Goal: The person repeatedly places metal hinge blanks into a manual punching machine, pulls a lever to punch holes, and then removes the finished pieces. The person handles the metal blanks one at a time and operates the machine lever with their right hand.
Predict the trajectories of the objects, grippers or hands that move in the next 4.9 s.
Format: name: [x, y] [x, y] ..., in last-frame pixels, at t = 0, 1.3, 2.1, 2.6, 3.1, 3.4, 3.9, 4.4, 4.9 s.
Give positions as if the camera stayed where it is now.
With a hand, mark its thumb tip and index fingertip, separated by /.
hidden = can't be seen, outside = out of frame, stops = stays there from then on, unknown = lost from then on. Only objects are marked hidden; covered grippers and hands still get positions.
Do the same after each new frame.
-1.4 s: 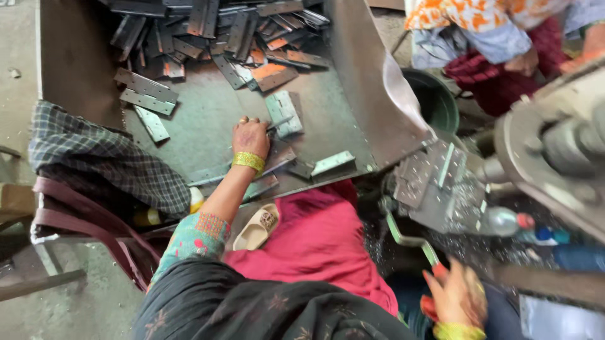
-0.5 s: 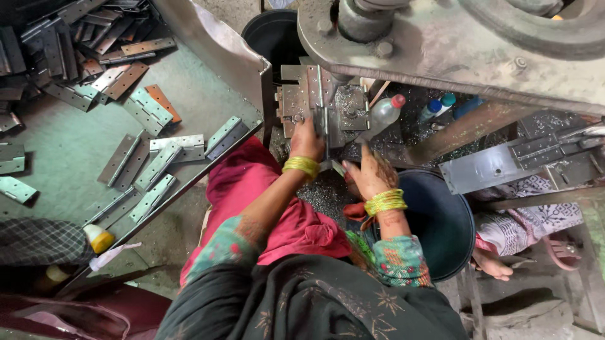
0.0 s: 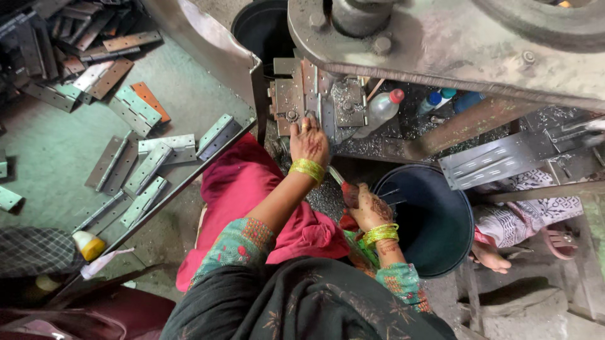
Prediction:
steel hinge: [320, 113] [319, 102] [317, 87] [319, 85] [326, 121] [326, 123] [322, 113] stops
left hand: [320, 143]/[316, 130] [321, 134]/[314, 128] [316, 114]/[314, 110] [314, 101]/[315, 90] [312, 146]/[318, 131] [341, 134]/[344, 121] [319, 137]/[316, 121] [319, 144]/[316, 120] [321, 140]/[320, 136]

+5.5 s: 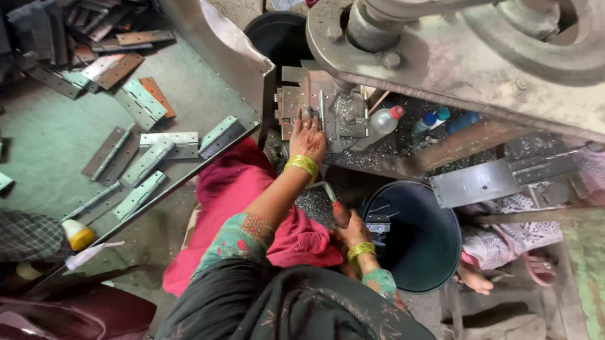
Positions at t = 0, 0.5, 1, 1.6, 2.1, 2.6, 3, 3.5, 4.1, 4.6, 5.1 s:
steel hinge: [321, 108] [324, 99] [324, 97] [322, 84] stops
steel hinge: [220, 137] [220, 137] [220, 137] [220, 137] [220, 137] [220, 137] [220, 137] [220, 137] [229, 125] [317, 131] [325, 122]
left hand: [320, 131]/[316, 123] [318, 123]/[315, 118] [318, 119]/[318, 116] [323, 101]/[319, 86] [225, 138]/[221, 128] [219, 120]/[219, 122] [221, 125]/[219, 117] [218, 131]/[213, 126] [231, 134]/[223, 117] [315, 150]/[314, 136] [318, 141]/[317, 123]

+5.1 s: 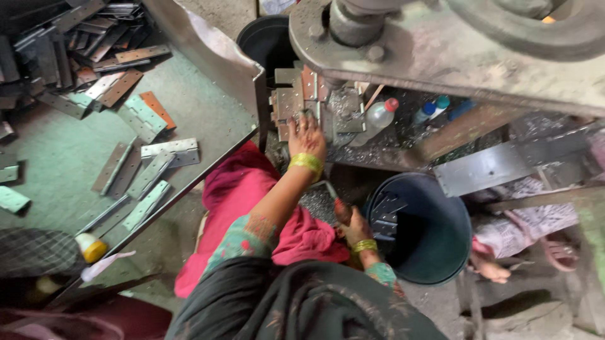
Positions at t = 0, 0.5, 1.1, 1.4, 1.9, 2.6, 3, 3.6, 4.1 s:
steel hinge: [320, 119] [318, 108] [317, 109] [317, 108] [316, 92] [325, 123] [325, 125] [332, 145] [318, 128]
left hand: [317, 140]/[315, 122] [317, 129]/[314, 116] [318, 138]/[315, 141] [320, 133]/[313, 131] [313, 117]/[310, 111] [316, 148]/[315, 130] [359, 136]/[363, 131] [321, 146]/[327, 136] [316, 132]/[319, 121]

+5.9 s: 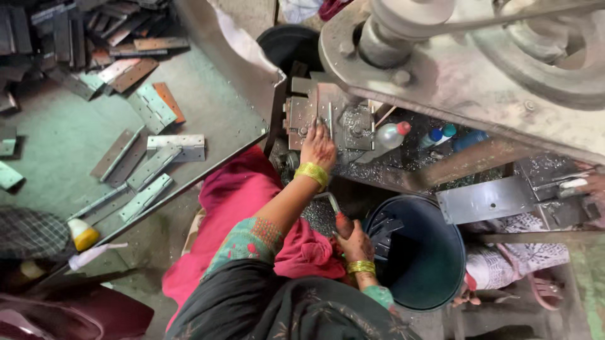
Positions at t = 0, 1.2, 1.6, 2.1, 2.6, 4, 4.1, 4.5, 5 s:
steel hinge: [330, 120] [332, 109] [329, 100] [330, 100] [329, 101] [329, 101] [329, 101] [329, 101] [331, 93]
steel hinge: [154, 166] [154, 166] [154, 166] [154, 166] [154, 166] [330, 158] [330, 150] [331, 141] [331, 131]
left hand: [336, 139]/[330, 144] [329, 136]/[324, 133] [326, 122]/[322, 118] [329, 122]/[325, 110] [274, 137]/[276, 129] [314, 156]/[313, 140] [319, 153]/[320, 135] [329, 160]/[325, 142] [329, 151]/[324, 138]
right hand: [334, 232]/[353, 221] [338, 234]/[358, 223] [340, 234]/[359, 225] [344, 230]/[362, 223] [343, 233]/[359, 222] [347, 191]/[353, 177] [346, 204]/[360, 186] [345, 235]/[363, 216] [343, 238]/[358, 224]

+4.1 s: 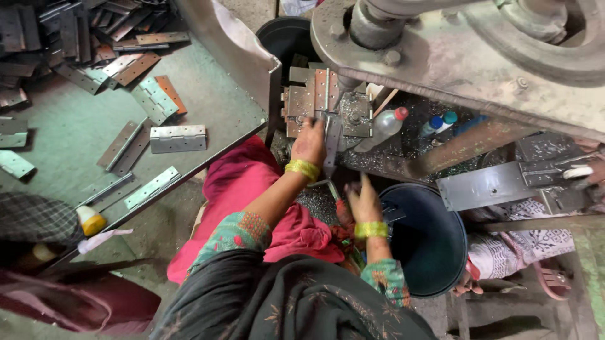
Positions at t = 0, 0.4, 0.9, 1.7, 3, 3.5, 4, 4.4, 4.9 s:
steel hinge: [328, 138] [330, 130] [329, 120] [328, 110] [328, 107] [325, 143] [330, 121] [328, 114] [328, 109]
left hand: [318, 142]/[319, 124] [329, 149]/[324, 131] [328, 140]/[324, 128] [325, 131]/[321, 129] [323, 142]/[324, 123] [355, 140]/[354, 130] [329, 141]/[325, 133] [327, 139]/[323, 135] [327, 140]/[321, 141]
right hand: [346, 192]/[360, 174] [346, 222]/[364, 203] [344, 226]/[359, 212] [338, 225]/[353, 211] [347, 219]/[365, 202] [345, 214]/[360, 198] [342, 223]/[358, 203] [347, 223]/[361, 211] [341, 228]/[356, 213]

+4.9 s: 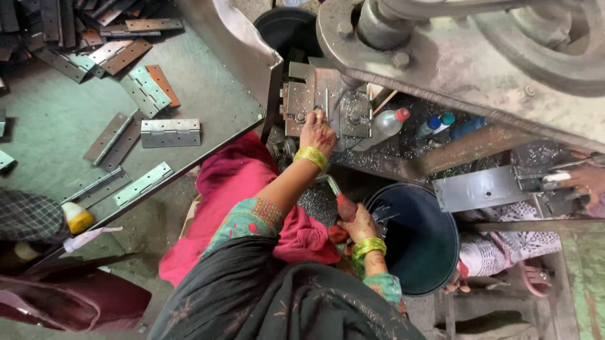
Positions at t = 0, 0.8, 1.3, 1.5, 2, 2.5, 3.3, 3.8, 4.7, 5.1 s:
steel hinge: [326, 105] [328, 90] [328, 84] [329, 84] [329, 84] [329, 84] [329, 84] [328, 73] hidden hidden
brownish steel hinge: [110, 138] [110, 138] [110, 138] [110, 138] [125, 126] [321, 131] [328, 119] [327, 106] [327, 85] [328, 85]
left hand: [325, 137]/[318, 137] [325, 113]/[323, 109] [314, 109]/[313, 97] [226, 121]/[227, 119] [128, 140]/[118, 125] [322, 152]/[319, 143] [325, 150]/[325, 127] [327, 126]/[319, 118] [321, 107]/[318, 92] [322, 106]/[322, 90]

